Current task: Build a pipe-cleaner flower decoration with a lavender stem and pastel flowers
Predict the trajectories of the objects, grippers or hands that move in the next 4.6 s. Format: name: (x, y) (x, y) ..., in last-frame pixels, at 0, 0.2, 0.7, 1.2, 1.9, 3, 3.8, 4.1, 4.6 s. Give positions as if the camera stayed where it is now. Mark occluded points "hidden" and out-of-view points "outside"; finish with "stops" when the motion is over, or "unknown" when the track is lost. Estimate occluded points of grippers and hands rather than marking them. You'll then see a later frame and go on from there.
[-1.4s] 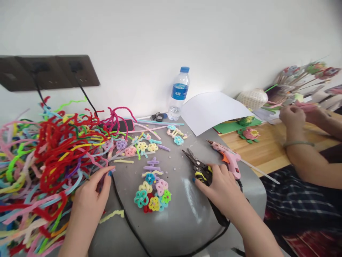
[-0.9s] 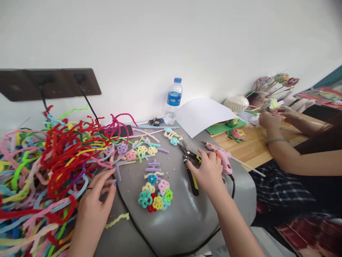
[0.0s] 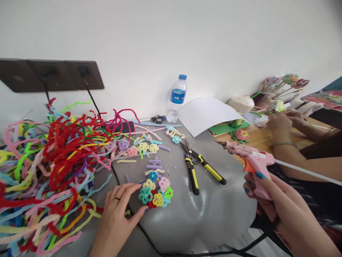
pink hot glue gun: (224, 160) (224, 161) (185, 164) (176, 164) (176, 165) (178, 163) (179, 162) (180, 161) (184, 162)

